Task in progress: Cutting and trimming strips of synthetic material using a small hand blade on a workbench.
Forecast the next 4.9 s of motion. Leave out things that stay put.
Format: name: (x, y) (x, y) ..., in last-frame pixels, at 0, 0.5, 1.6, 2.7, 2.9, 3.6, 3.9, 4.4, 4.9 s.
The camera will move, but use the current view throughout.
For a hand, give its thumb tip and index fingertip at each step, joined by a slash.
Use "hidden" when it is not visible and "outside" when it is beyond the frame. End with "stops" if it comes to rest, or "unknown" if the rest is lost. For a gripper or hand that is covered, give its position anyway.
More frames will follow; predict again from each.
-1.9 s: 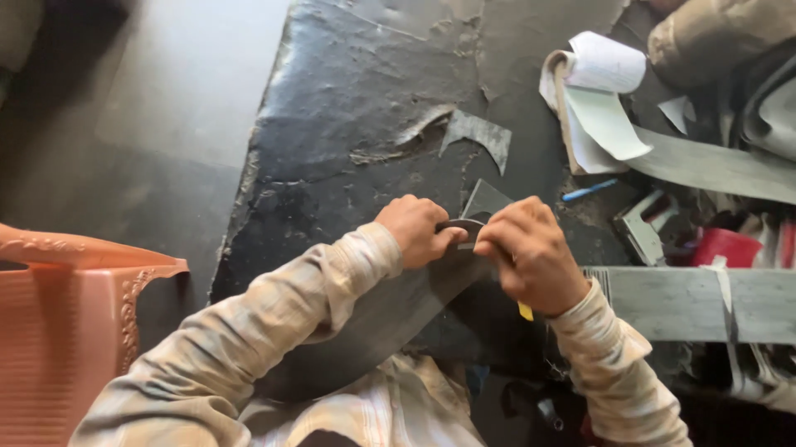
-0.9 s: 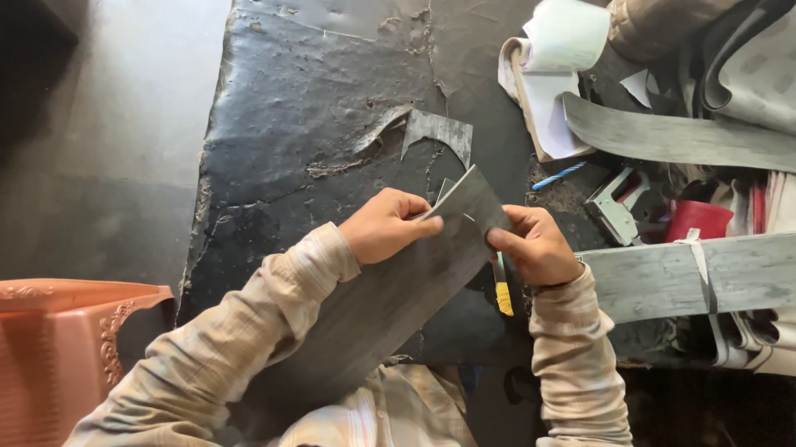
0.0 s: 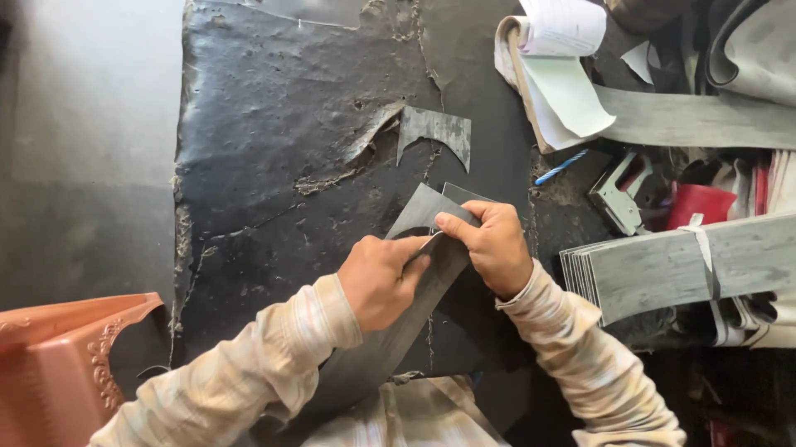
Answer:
long grey wood-grain strip: (367, 354) (387, 356) (354, 356) (462, 321) (459, 319) (408, 334) (413, 337) (412, 349) (466, 327)
small blade with yellow grip: hidden hidden (524, 296) (463, 323) (456, 314) (502, 276) (496, 268) (508, 272) (545, 350)
grey arch-shaped offcut: (429, 207) (429, 215) (493, 180) stops
left hand: (426, 262)/(435, 252) (423, 274)/(429, 260) (422, 254)/(433, 256) (422, 352)/(451, 307) (422, 346)/(448, 304) (426, 270)/(428, 263) (439, 276)/(441, 270) (442, 308)/(447, 303) (420, 378)/(430, 322)
right hand: (440, 219)/(440, 230) (440, 225)/(442, 239) (517, 305)/(536, 295) (493, 344)/(499, 322) (488, 338)/(489, 317) (506, 297)/(517, 280) (507, 290)/(513, 277) (493, 287)/(502, 289) (570, 345)/(579, 345)

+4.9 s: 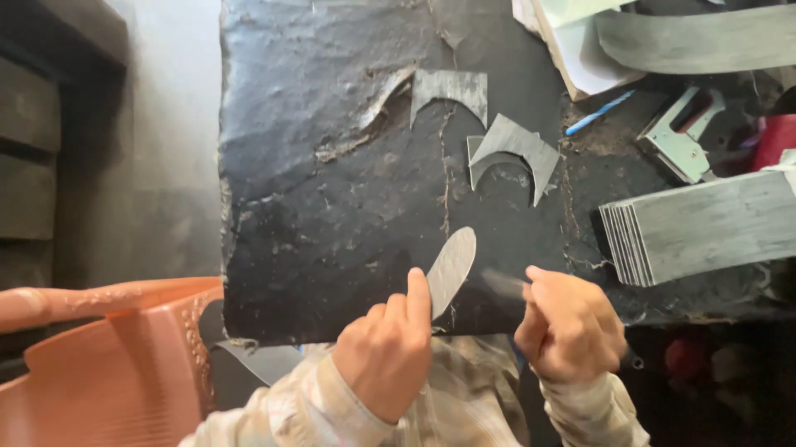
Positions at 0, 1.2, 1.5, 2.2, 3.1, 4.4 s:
long grey wood-grain strip: (448, 276) (445, 263) (444, 260) (454, 297) (452, 277) (450, 318)
small blade with yellow grip: (510, 287) (455, 298) (451, 293) (523, 193) (462, 287) hidden
left hand: (408, 323)/(412, 272) (413, 319)/(410, 319) (412, 320)/(409, 320) (414, 350)/(413, 347) (421, 325)/(416, 325) (422, 349)/(425, 330)
right hand: (536, 280)/(542, 279) (465, 308)/(451, 303) (462, 310)/(445, 298) (534, 225)/(525, 204) (488, 299)/(463, 292) (528, 262)/(519, 227)

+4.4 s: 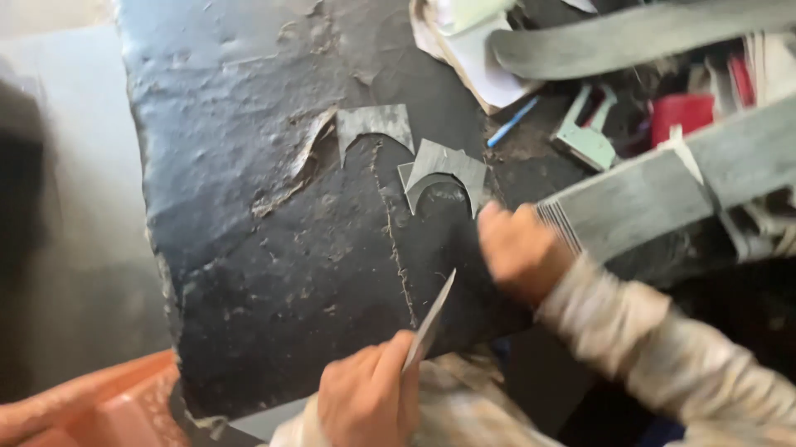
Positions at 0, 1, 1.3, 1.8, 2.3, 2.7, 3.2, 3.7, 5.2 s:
long grey wood-grain strip: (430, 320) (437, 309) (434, 314) (407, 316) (376, 388) (399, 419) (421, 414) (406, 386) (408, 384)
small blade with yellow grip: hidden (456, 304) (451, 303) (501, 243) (479, 263) (433, 329) (436, 341) hidden (456, 316)
left hand: (409, 357)/(408, 338) (412, 352)/(416, 316) (417, 350)/(417, 325) (384, 342)/(383, 330) (396, 338)/(409, 344) (424, 366)/(411, 371) (437, 365)/(406, 373) (398, 348)/(372, 351) (429, 323)/(401, 327)
right hand: (494, 253)/(478, 222) (494, 311)/(478, 307) (480, 325)/(469, 309) (526, 271)/(510, 250) (488, 256)/(480, 258) (451, 330)/(439, 323) (469, 350)/(463, 347) (500, 382)/(491, 379) (459, 322)/(453, 308)

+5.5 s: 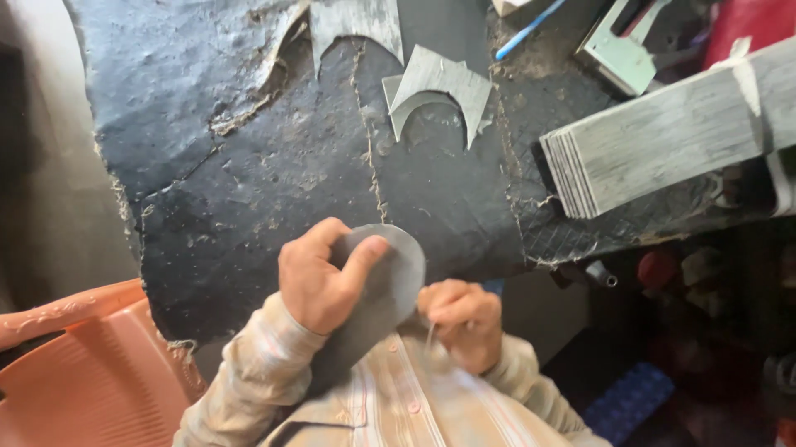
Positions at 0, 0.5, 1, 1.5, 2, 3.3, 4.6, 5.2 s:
long grey wood-grain strip: (361, 323) (353, 320) (351, 322) (351, 314) (351, 321) (355, 339) (364, 372) (402, 241)
small blade with yellow grip: (432, 333) (441, 254) (436, 262) (432, 261) (430, 248) (478, 261) (551, 232) (389, 275)
left hand: (378, 240)/(353, 255) (393, 217)/(374, 234) (390, 205)/(377, 223) (394, 180)/(385, 199) (399, 173)/(394, 192) (417, 202)/(400, 212) (442, 312)/(415, 263) (377, 286)/(372, 286)
right hand: (435, 325)/(437, 317) (447, 259)/(449, 247) (435, 272)/(443, 264) (439, 259)/(449, 265) (428, 244)/(432, 256) (485, 260)/(501, 260) (551, 236)/(573, 228) (421, 300)/(402, 281)

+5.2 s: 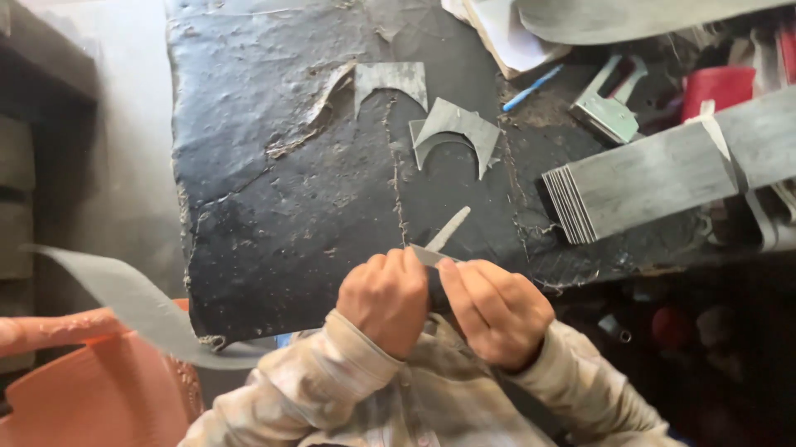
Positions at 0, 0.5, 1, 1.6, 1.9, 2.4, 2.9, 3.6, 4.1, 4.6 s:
long grey wood-grain strip: (438, 242) (450, 241) (452, 260) (449, 241) (451, 235) (446, 243) (428, 280) (433, 269) (490, 266) hidden
small blade with yellow grip: (434, 258) (444, 250) (511, 184) (433, 243) (440, 235) (456, 243) (527, 186) (568, 199) (602, 210) (602, 210)
left hand: (413, 280)/(410, 278) (427, 274)/(422, 274) (423, 296)/(423, 301) (425, 286)/(418, 289) (424, 279)/(420, 281) (430, 268)/(414, 286) (428, 258)/(396, 268) (439, 253)/(427, 211) (326, 324)/(336, 296) unknown
right hand: (458, 282)/(447, 260) (458, 277)/(451, 257) (528, 217)/(525, 199) (447, 282)/(441, 258) (455, 269)/(448, 246) (476, 279)/(468, 253) (547, 205)/(539, 195) (557, 208)/(554, 196) (720, 210)/(716, 200) (655, 320)/(638, 318)

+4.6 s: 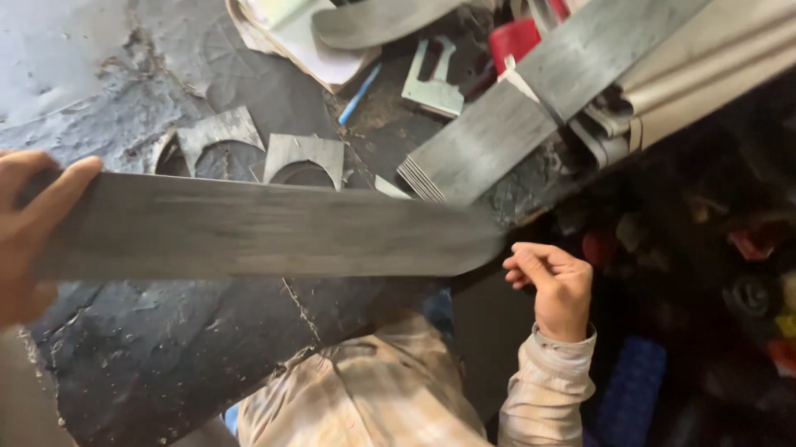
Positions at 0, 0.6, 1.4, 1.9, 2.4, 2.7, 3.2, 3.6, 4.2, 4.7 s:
long grey wood-grain strip: hidden hidden hidden (189, 339) (47, 423) (116, 411) (133, 385) (132, 384) (131, 380) (136, 368)
small blade with yellow grip: (393, 190) (393, 190) (337, 196) (304, 231) (270, 243) (283, 244) (261, 253) (262, 254) (269, 253) (287, 249)
grey arch-shaped offcut: (306, 149) (306, 149) (306, 149) (311, 175) (332, 178) stops
grey arch-shaped offcut: (257, 171) (257, 171) (257, 171) (330, 209) (278, 193) stops
right hand: (531, 245)/(520, 248) (495, 217)/(490, 226) (392, 198)/(383, 187) (363, 226)/(363, 220) (327, 247)/(331, 245) (344, 247)/(342, 242) (337, 257)/(313, 247) (342, 260)/(309, 251) (352, 259)/(311, 254) (365, 265)/(324, 252)

